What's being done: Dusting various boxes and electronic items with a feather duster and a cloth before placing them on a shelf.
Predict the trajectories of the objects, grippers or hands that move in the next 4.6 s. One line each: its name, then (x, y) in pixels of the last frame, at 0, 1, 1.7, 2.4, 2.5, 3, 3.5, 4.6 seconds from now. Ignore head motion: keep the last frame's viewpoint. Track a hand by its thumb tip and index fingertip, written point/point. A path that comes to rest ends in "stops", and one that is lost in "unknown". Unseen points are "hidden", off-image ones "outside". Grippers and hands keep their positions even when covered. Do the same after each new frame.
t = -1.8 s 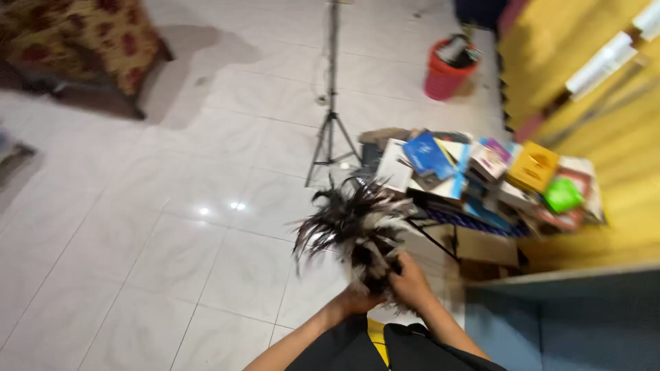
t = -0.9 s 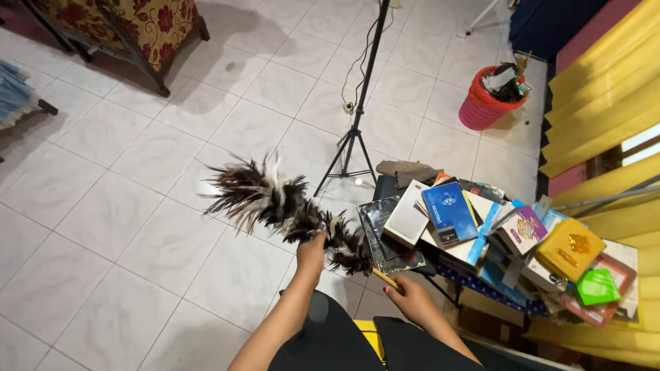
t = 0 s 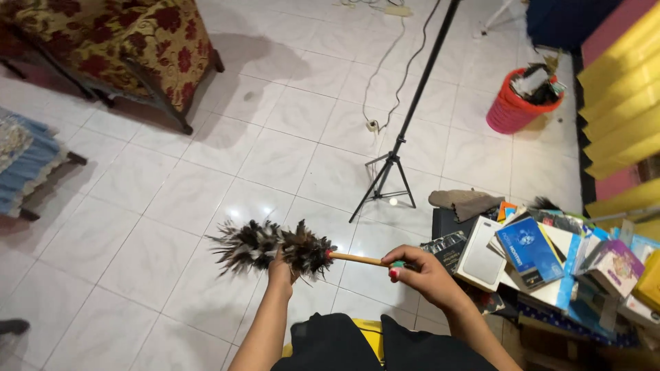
black and white feather duster: (294, 250) (492, 260) (532, 227) outside outside outside outside outside
left hand: (284, 244)/(294, 249) (462, 259)/(478, 248) (511, 253)/(519, 231) outside outside outside outside outside
right hand: (391, 273)/(385, 263) outside (539, 346)/(535, 346) outside outside outside outside outside

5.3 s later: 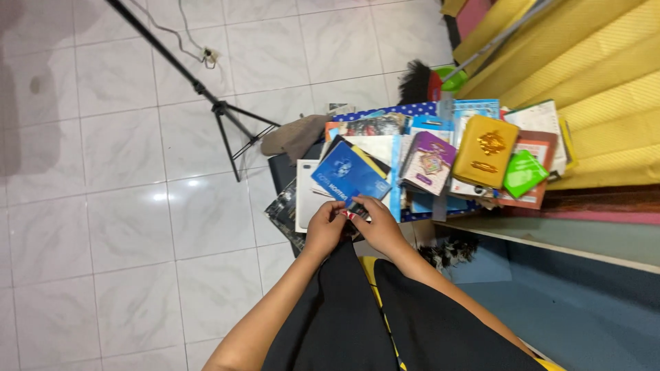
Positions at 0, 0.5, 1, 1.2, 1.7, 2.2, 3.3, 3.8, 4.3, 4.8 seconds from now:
gray-beige cloth: (293, 135) (293, 135) (294, 132) (294, 132) (295, 130) (291, 128) (301, 144) (314, 130) (324, 128) (406, 209)
left hand: (344, 214)/(345, 205) (314, 191)/(317, 185) (296, 140)/(295, 138) (299, 137)/(293, 127) (305, 139)/(297, 137) (298, 137)/(296, 131) (279, 144)/(271, 145) (306, 134)/(306, 131) (309, 133)/(308, 127) (358, 208)/(365, 201)
right hand: (353, 215)/(354, 199) (361, 218)/(361, 198) (336, 204)/(340, 178) (337, 202)/(338, 176) (339, 205)/(341, 177) (339, 208)/(340, 181) (339, 208)/(339, 181) (340, 203)/(340, 179) (347, 210)/(351, 187) (413, 207)/(393, 192)

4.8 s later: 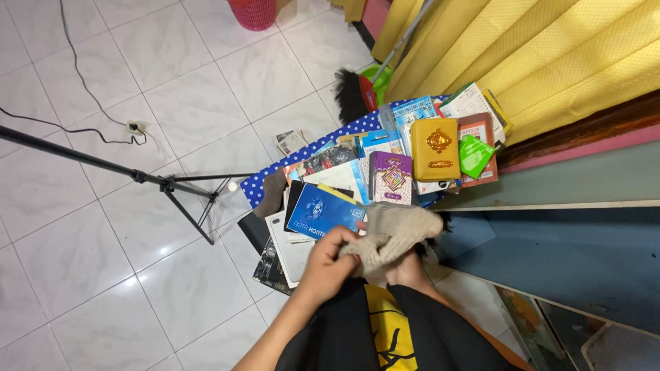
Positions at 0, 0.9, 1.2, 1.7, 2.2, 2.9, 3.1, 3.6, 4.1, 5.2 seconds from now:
gray-beige cloth: (394, 232) (471, 194) (458, 186) (474, 186) (535, 222) (535, 316) (448, 315) (491, 290) (515, 289) (451, 259)
yellow case with gold emblem: (435, 148) (435, 148) (440, 143) (448, 152) (511, 194) (445, 272) (426, 246) (436, 292) (420, 295) (408, 291)
left hand: (352, 254)/(355, 245) (437, 206)/(429, 189) (439, 174)/(418, 151) (444, 175)/(422, 177) (512, 215)/(494, 195) (410, 267)/(440, 256) (388, 257)/(425, 251) (415, 282)/(437, 261) (395, 288)/(424, 265) (405, 272)/(419, 246)
right hand: (400, 228)/(375, 217) (473, 176)/(465, 170) (460, 175)/(453, 166) (484, 178)/(473, 161) (554, 206)/(533, 188) (539, 345)/(533, 303) (430, 368)/(437, 308) (482, 306)/(504, 261) (559, 259)/(547, 242) (462, 235)/(444, 231)

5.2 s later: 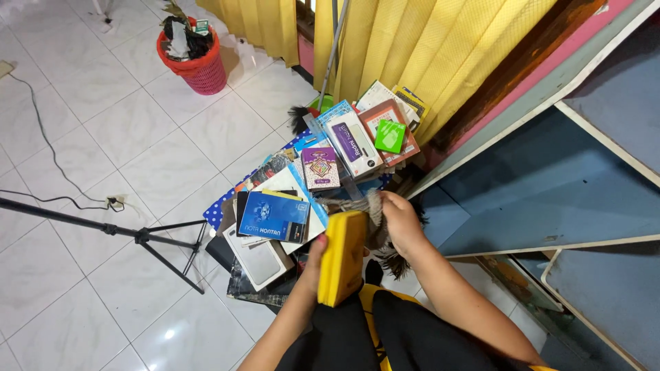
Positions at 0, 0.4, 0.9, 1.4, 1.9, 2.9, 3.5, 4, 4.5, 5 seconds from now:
gray-beige cloth: (375, 222) (332, 217) (391, 196) (363, 208) (372, 216) outside hidden hidden hidden outside
yellow case with gold emblem: (341, 257) (328, 241) (352, 216) (328, 195) (355, 219) outside outside outside outside outside
left hand: (332, 239)/(350, 220) (299, 212)/(313, 205) (313, 223)/(329, 213) (305, 217)/(307, 200) (348, 240)/(352, 221) outside outside outside outside outside
right hand: (378, 199)/(363, 200) (335, 239)/(338, 235) (408, 190)/(398, 178) (361, 231)/(363, 220) (365, 233)/(365, 221) outside outside outside outside outside

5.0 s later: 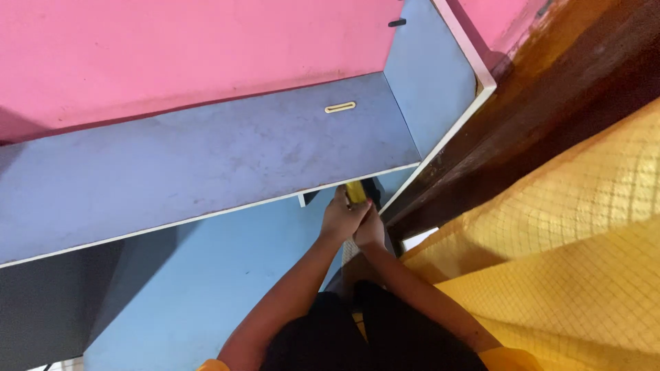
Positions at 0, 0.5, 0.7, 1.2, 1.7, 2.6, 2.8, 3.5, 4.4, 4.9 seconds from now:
gray-beige cloth: (356, 270) hidden hidden hidden (341, 252) outside outside outside outside outside
left hand: (369, 202)/(345, 186) (363, 190)/(357, 186) (365, 186)/(359, 177) (374, 197)/(362, 187) (336, 222)/(337, 234) outside outside outside outside outside
right hand: (349, 213)/(361, 200) (350, 225)/(368, 198) (344, 218)/(351, 206) (348, 223)/(359, 201) (342, 222)/(342, 215) outside outside outside outside outside

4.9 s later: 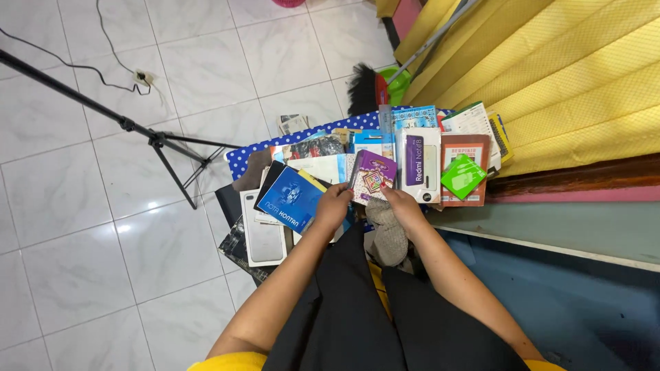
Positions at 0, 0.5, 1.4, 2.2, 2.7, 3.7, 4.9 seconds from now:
gray-beige cloth: (387, 233) (383, 230) (387, 232) (403, 212) (408, 214) (403, 254) (439, 289)
purple and white box: (373, 177) (378, 177) (392, 186) (434, 159) (434, 162) (445, 165) (445, 165)
gray box with yellow lettering: hidden (356, 173) (366, 178) (362, 180) (362, 180) (407, 204) (438, 237)
left hand: (349, 192)/(347, 185) (354, 189)/(353, 184) (368, 193)/(358, 201) (354, 191)/(353, 188) (354, 192)/(351, 190) (396, 203)/(407, 205) (433, 210)/(450, 214)
right hand: (384, 186)/(382, 194) (389, 187)/(383, 189) (405, 195)/(399, 194) (442, 171)/(443, 170) (451, 177)/(450, 175) (424, 220)/(424, 221) (441, 273)/(463, 290)

